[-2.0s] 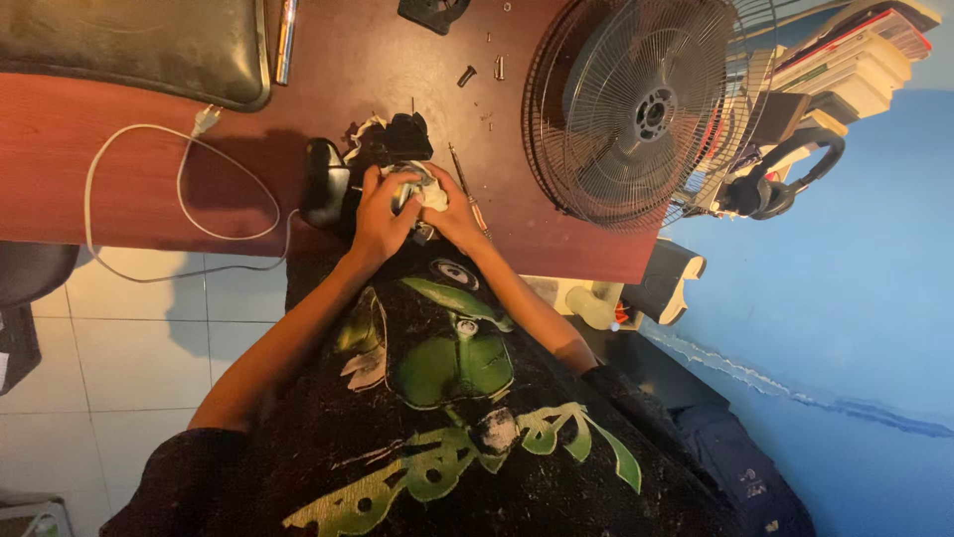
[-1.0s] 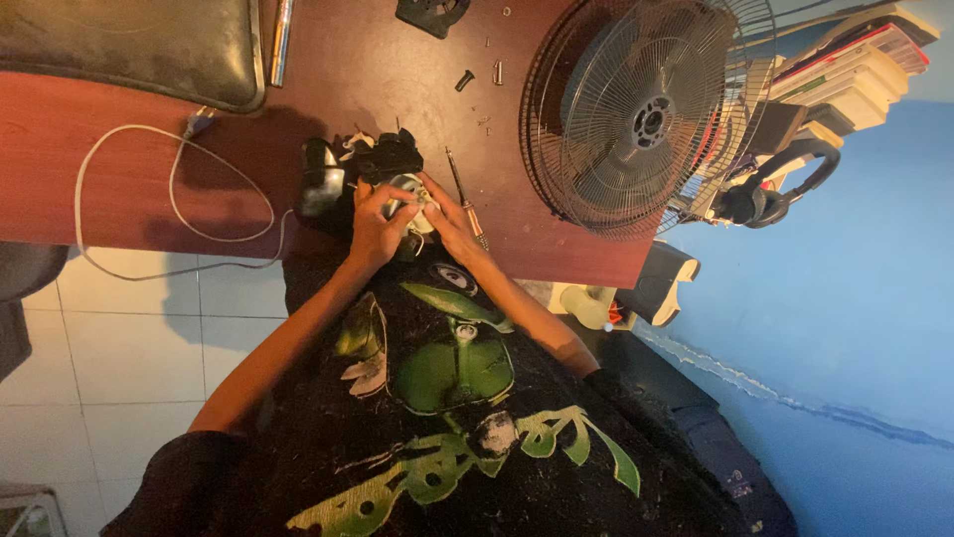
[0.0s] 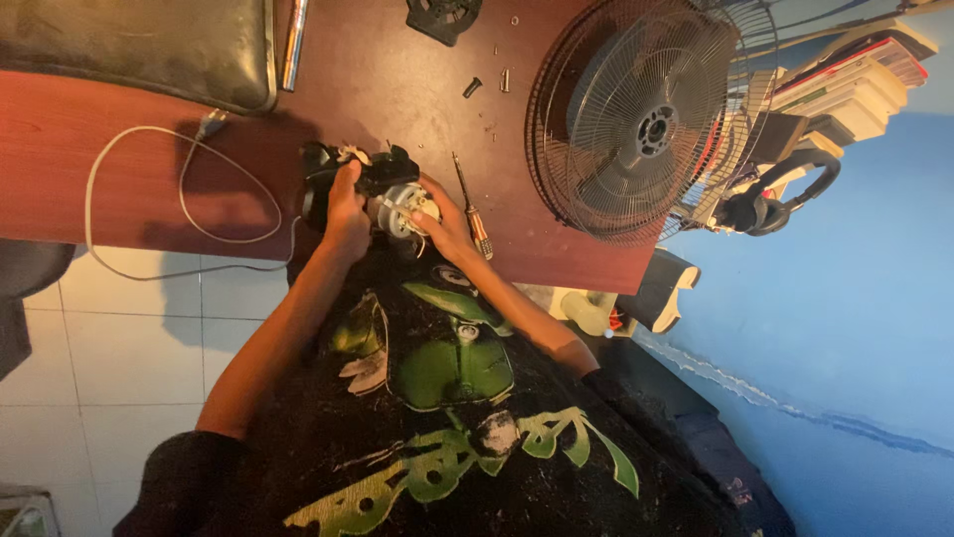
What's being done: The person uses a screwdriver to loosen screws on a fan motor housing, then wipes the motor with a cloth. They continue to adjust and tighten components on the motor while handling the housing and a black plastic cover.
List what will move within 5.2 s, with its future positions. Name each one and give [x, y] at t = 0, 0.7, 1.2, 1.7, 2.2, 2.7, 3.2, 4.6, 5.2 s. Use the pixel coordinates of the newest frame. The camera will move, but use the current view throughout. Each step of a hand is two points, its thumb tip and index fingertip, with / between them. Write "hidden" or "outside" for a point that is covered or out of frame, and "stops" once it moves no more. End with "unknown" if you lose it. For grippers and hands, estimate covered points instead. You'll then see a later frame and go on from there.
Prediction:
silver fan motor with white gearbox: [402, 210] [401, 201] [385, 170] [388, 147] [398, 149] stops
orange-handled screwdriver: [470, 207] [470, 207] [487, 203] [513, 195] [536, 182] [509, 178] [505, 179] [480, 175] [482, 181]
small black plastic bracket: [392, 166] [396, 165] [368, 142] [404, 130] [427, 139] stops
glossy black fan neck housing: [317, 183] [310, 163] stops
left hand: [348, 166]/[364, 162] [383, 188]/[386, 175] [364, 174]/[361, 158] [397, 156]/[372, 128] [414, 161]/[385, 136] stops
right hand: [414, 212]/[416, 177] [411, 212]/[416, 172] [483, 226]/[510, 211] [529, 225]/[548, 212] [574, 187]/[616, 164] [547, 179]/[584, 150] [541, 183]/[576, 152] [531, 188]/[539, 148] [519, 173]/[537, 143]

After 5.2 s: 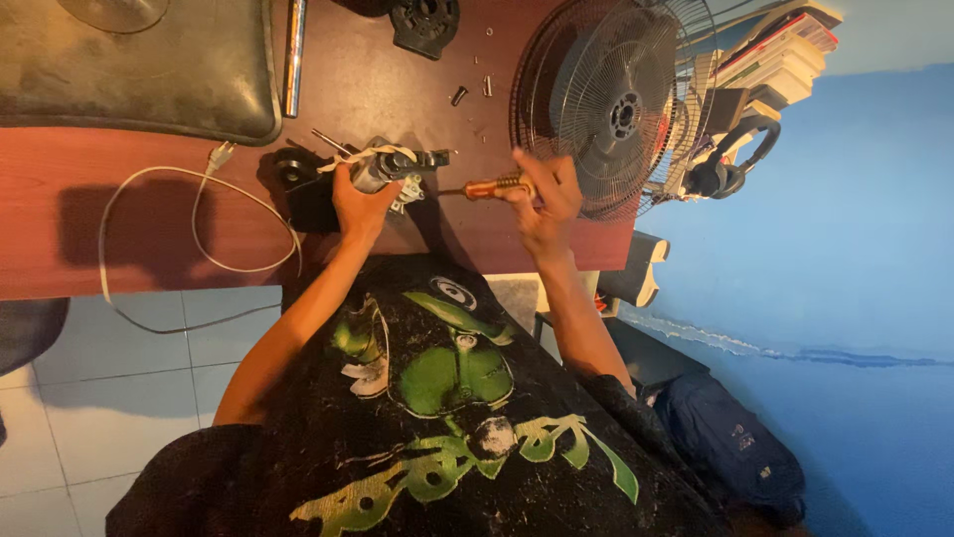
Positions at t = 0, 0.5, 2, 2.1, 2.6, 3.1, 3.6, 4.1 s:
right hand: [507, 179]/[521, 149] [504, 191]/[520, 154] [506, 187]/[507, 155] [486, 183]/[496, 150] [490, 175]/[500, 143] [498, 189]/[500, 152] [482, 192]/[486, 169] [488, 188]/[494, 160]

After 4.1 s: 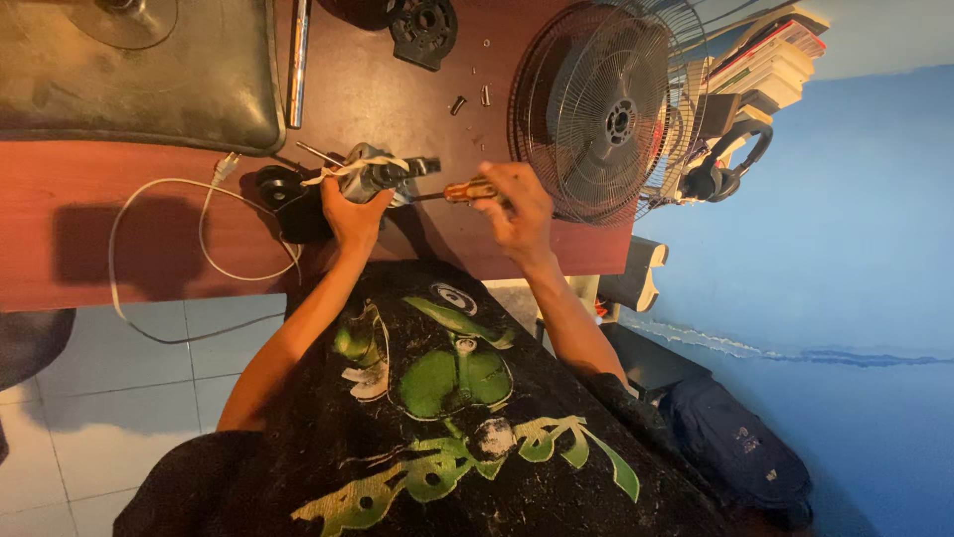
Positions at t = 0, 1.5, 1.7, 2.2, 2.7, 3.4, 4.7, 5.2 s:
silver fan motor with white gearbox: [370, 175] [389, 199] [390, 199] [401, 197] [405, 187] [410, 215] [409, 234] [413, 242]
orange-handled screwdriver: [456, 192] [505, 222] [500, 216] [472, 225] stops
small black plastic bracket: [408, 169] [400, 173] [400, 173] [400, 173] [400, 173] [423, 273] [418, 279] [418, 283]
left hand: [389, 186]/[352, 170] [369, 172]/[389, 181] [365, 169]/[399, 189] [362, 172]/[415, 197] [373, 199]/[416, 232] [405, 255]/[381, 236] [396, 265]/[389, 215] [398, 274]/[391, 237]
right hand: [482, 196]/[488, 169] [441, 194]/[443, 169] [439, 205]/[439, 177] [404, 243]/[432, 180] [404, 223]/[420, 158] [424, 250]/[408, 180] [426, 268]/[399, 197] [433, 275]/[399, 207]

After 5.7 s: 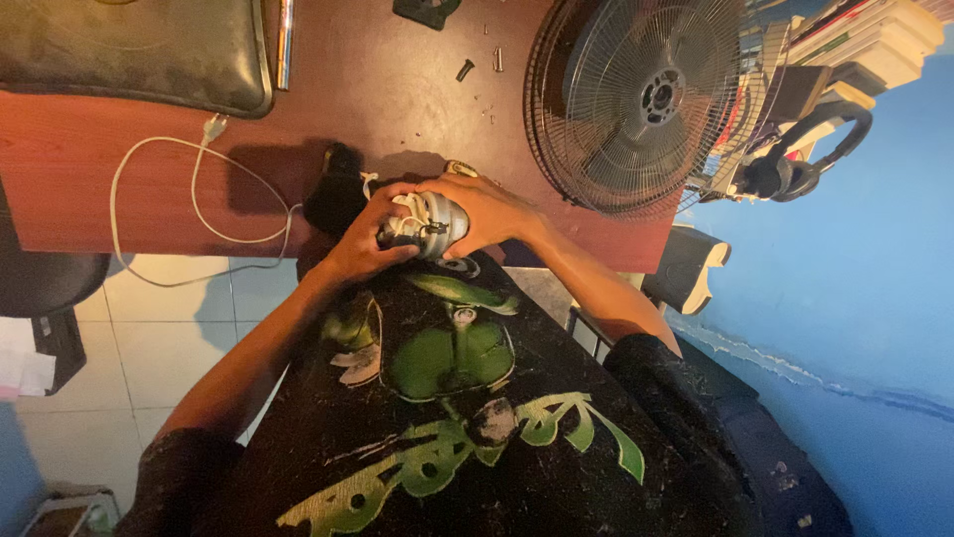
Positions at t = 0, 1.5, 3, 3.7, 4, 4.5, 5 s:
silver fan motor with white gearbox: [431, 224] [429, 236] [432, 241] [432, 242] [433, 241] [430, 239] [425, 244]
right hand: [450, 256]/[418, 186] [437, 271]/[430, 201] [493, 121]/[491, 114] [489, 118]/[498, 106] [477, 109]/[481, 97] [457, 183]/[453, 178] [419, 232]/[413, 226]

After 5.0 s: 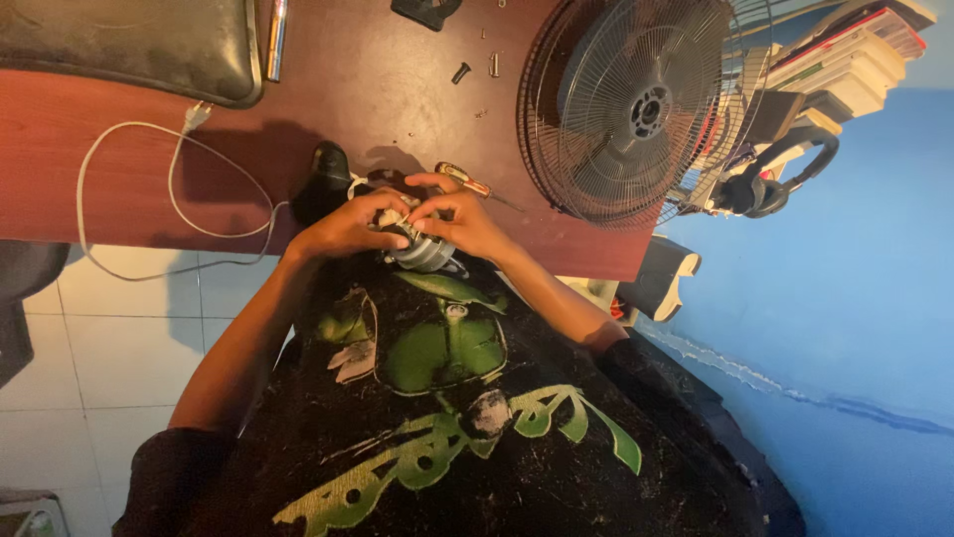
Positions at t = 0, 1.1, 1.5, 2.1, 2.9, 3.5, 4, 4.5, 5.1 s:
orange-handled screwdriver: [479, 188] [479, 188] [491, 170] [509, 144] [492, 189] [488, 205] [492, 216] [487, 213] [481, 207]
right hand: [415, 229]/[409, 223] [413, 229]/[407, 194] [443, 194]/[434, 171] [504, 144]/[514, 112] [531, 177]/[573, 131] [549, 215]/[567, 165] [553, 218]/[560, 191] [554, 201]/[559, 164] [534, 190]/[541, 152]

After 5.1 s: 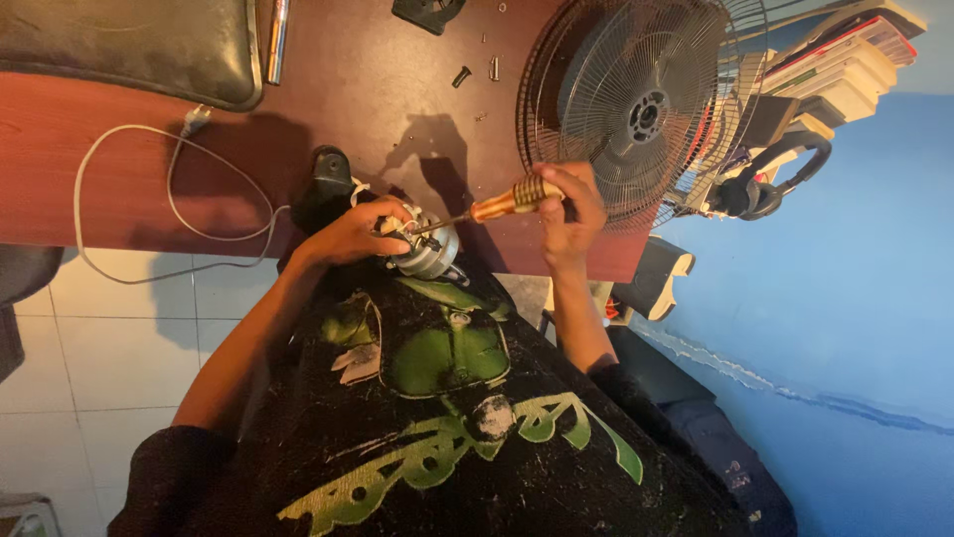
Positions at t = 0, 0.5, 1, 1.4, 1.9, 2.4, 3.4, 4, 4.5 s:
orange-handled screwdriver: [484, 210] [482, 188] [482, 199] stops
right hand: [537, 194]/[544, 156] [534, 161]/[545, 117] [549, 199]/[555, 141] [543, 202]/[559, 155] [530, 182]/[546, 148] [539, 202]/[545, 158] [526, 187]/[530, 155] [528, 185]/[535, 143] [523, 180]/[534, 151]

